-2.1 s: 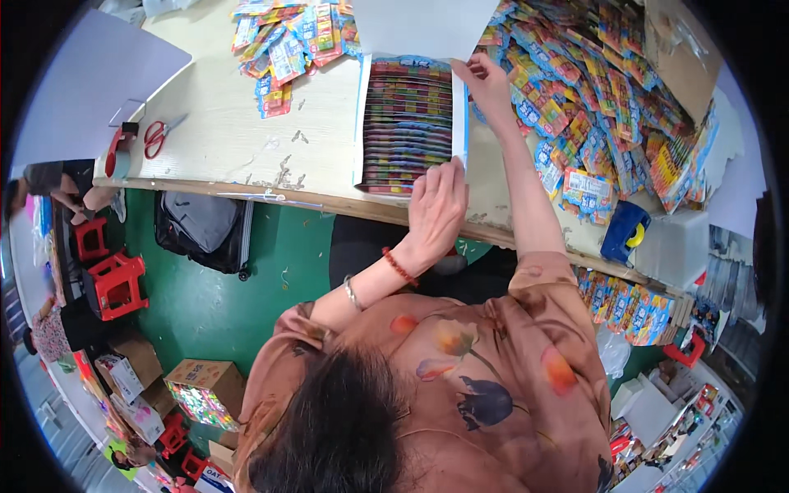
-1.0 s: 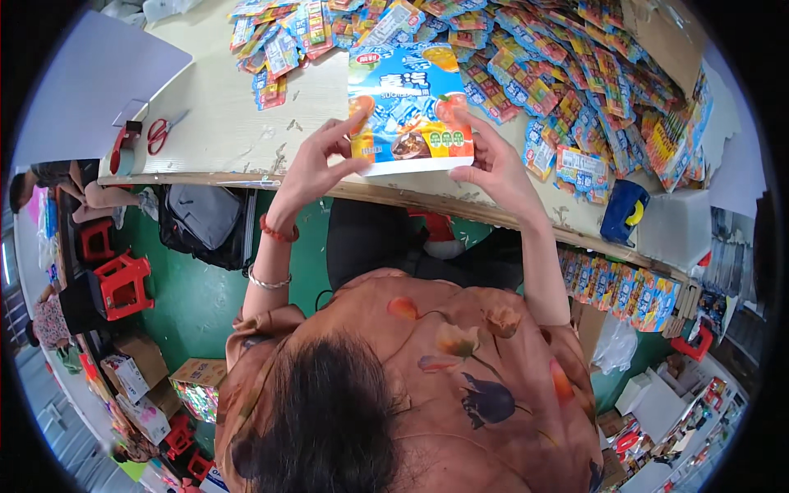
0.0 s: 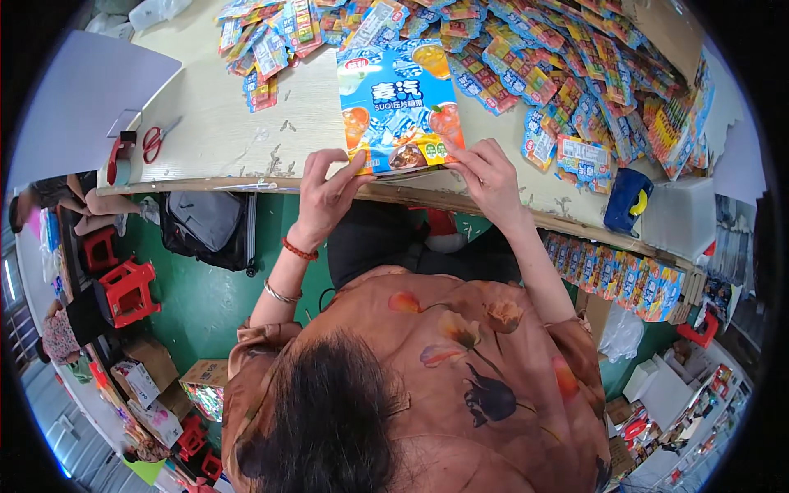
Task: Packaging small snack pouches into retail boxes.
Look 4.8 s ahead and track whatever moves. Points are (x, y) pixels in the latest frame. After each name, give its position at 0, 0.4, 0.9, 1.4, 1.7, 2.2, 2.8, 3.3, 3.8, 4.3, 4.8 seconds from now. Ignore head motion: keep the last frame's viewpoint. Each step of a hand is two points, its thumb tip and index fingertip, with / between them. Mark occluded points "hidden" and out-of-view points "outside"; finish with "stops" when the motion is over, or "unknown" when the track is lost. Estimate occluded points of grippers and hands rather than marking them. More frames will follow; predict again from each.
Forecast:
blue printed retail box filled with pouches: (399, 108) (400, 111) (401, 104) (401, 103) (399, 103) (401, 104) (404, 108) (399, 106) (398, 107) (393, 108) (474, 148)
small piece of clear tape: hidden hidden hidden hidden hidden (613, 232) (428, 164) (409, 165) (403, 171) hidden hidden
left hand: (364, 177)/(365, 153) (373, 187)/(380, 161) (388, 177)/(400, 156) (384, 166)/(398, 151) (377, 166)/(391, 150) (379, 166)/(394, 149) (394, 172)/(402, 139) (390, 172)/(412, 155) (402, 169)/(405, 150) (383, 168)/(376, 129) (430, 246)/(416, 158)
right hand: (451, 166)/(447, 142) (450, 174)/(447, 147) (439, 173)/(426, 159) (638, 223)/(631, 224) (638, 237)/(634, 237) (612, 231)/(609, 233) (437, 172)/(431, 177) (413, 174)/(409, 178) (412, 185)/(402, 177) (449, 105)/(444, 108) (523, 198)/(519, 165)

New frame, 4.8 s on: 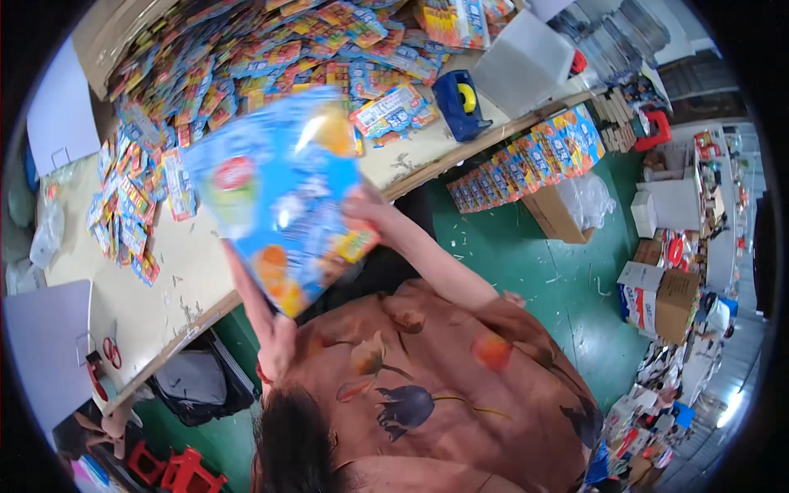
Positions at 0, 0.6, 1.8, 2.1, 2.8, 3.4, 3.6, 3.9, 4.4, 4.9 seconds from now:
blue printed retail box filled with pouches: (284, 197) (608, 132) (596, 130) stops
empty retail box with white interior: hidden hidden hidden hidden (230, 84) (227, 226) (230, 235) (217, 246) (228, 221) (239, 211)
left hand: (287, 300)/(233, 249) (360, 256)/(368, 223) (341, 253)/(341, 228) (309, 268)/(307, 249) (251, 193)/(183, 195) (219, 233)/(197, 245) (223, 257)/(186, 249) (251, 265)/(240, 255) (229, 249)/(216, 279) (261, 235)/(250, 241)
right hand: (343, 199)/(334, 173) (620, 153)/(616, 150) (461, 73)/(469, 56) outside (320, 138)/(296, 99) (239, 211)/(251, 194) (237, 200)/(240, 184) (230, 197)/(209, 203) (247, 155)/(240, 146) (255, 193)/(222, 214)

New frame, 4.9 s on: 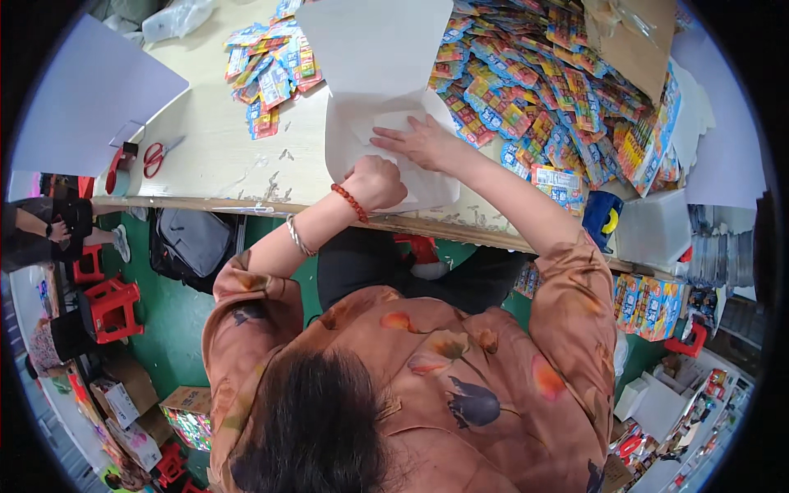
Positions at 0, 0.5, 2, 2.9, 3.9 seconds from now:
empty retail box with white interior: (390, 150) (369, 144) (352, 133) stops
clear ridged plastic tray: hidden hidden (664, 226) (733, 183) (348, 142)
left hand: (394, 185)/(376, 181) (405, 212)/(373, 194) (376, 190)/(370, 186) (363, 181)/(352, 137) (378, 177)/(368, 142)
right hand: (413, 149)/(373, 139) (401, 159)/(363, 143) (662, 237)/(662, 237) (731, 223)/(735, 216) (364, 101)/(359, 95)

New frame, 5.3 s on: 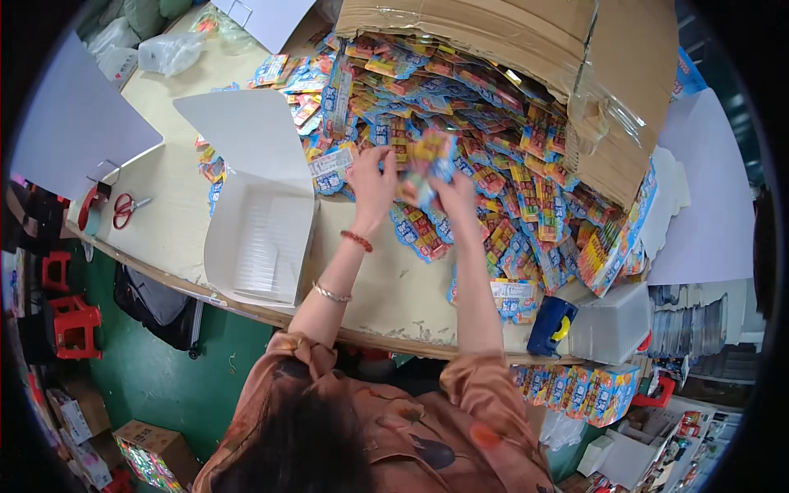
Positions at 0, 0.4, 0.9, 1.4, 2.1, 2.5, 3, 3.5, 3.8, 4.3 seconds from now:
left hand: (397, 152)/(395, 146) (417, 123)/(407, 115) (408, 133)/(392, 122) (406, 137)/(396, 124) (397, 146)/(382, 133) (381, 103)/(375, 105) (389, 96)/(357, 92) (410, 56)/(396, 56) (392, 100)/(378, 85) (398, 149)/(399, 134)
right hand: (432, 167)/(432, 171) (460, 138)/(461, 138) (463, 95)/(458, 98) (466, 100)/(461, 105) (458, 101)/(466, 117) (460, 97)/(457, 98) (443, 93)/(454, 102) (454, 76)/(457, 82) (470, 59)/(472, 62) (441, 61)/(464, 65)

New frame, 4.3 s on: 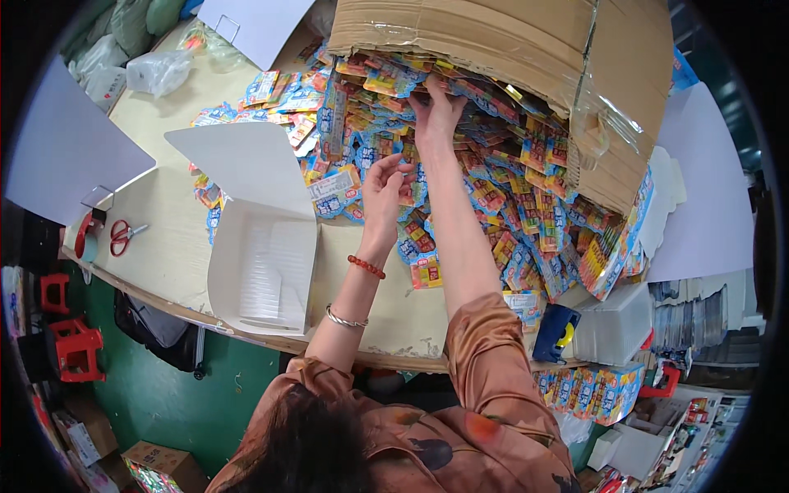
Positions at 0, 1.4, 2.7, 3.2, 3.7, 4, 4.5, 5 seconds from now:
bunch of colorful snack pouches: (425, 84) (443, 96) (416, 93) (423, 133) (443, 190) (436, 210) (439, 225) (433, 256)
single colorful snack pouch: hidden hidden hidden (432, 125) (399, 257) (385, 278) (356, 363) (356, 363)
left hand: (399, 171)/(399, 156) (351, 124)/(361, 109) (381, 113)/(359, 106) (368, 246)/(388, 229) (176, 261)/(160, 250) (179, 250)/(162, 242) (377, 310)/(371, 271) (388, 287)/(389, 253)
right hand: (437, 78)/(459, 80) (464, 117)/(470, 119) (465, 82)/(471, 79) (468, 131)/(478, 126) (456, 226)/(473, 205) (443, 248)/(461, 226) (442, 264)/(457, 239) (453, 275)/(464, 249)

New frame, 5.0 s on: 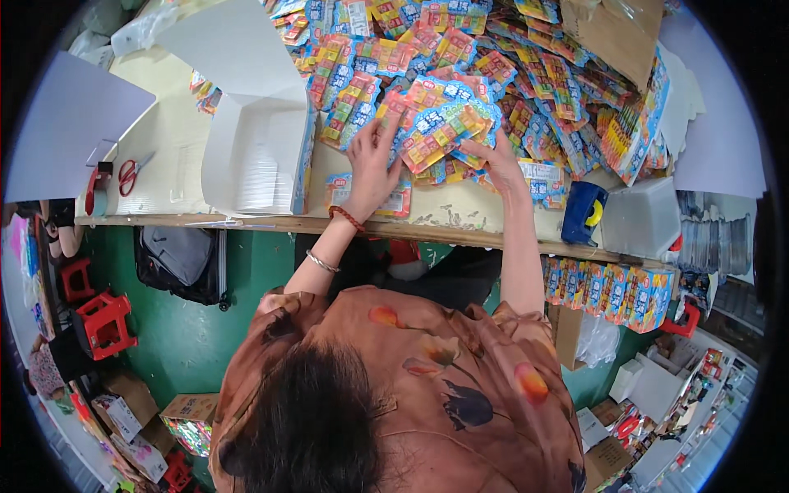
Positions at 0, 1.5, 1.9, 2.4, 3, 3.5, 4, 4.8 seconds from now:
bunch of colorful snack pouches: (444, 121) (389, 144) (390, 168) (395, 154) (394, 152) (389, 145) (393, 155) (384, 175)
single colorful snack pouch: (367, 195) (367, 195) (367, 195) (367, 195) (365, 209) (417, 184) (389, 183) (373, 193)
left hand: (400, 157)/(397, 118) (389, 187)/(383, 143) (372, 186)/(356, 120) (375, 180)/(363, 126) (376, 178)/(365, 110) (390, 175)/(350, 111) (380, 197)/(355, 130) (380, 204)/(314, 144)
right hand: (467, 139)/(476, 117) (404, 170)/(417, 138) (410, 207)/(403, 150) (412, 172)/(432, 132) (398, 223)/(393, 202) (425, 207)/(424, 201) (375, 225)/(373, 239) (426, 169)/(426, 165)

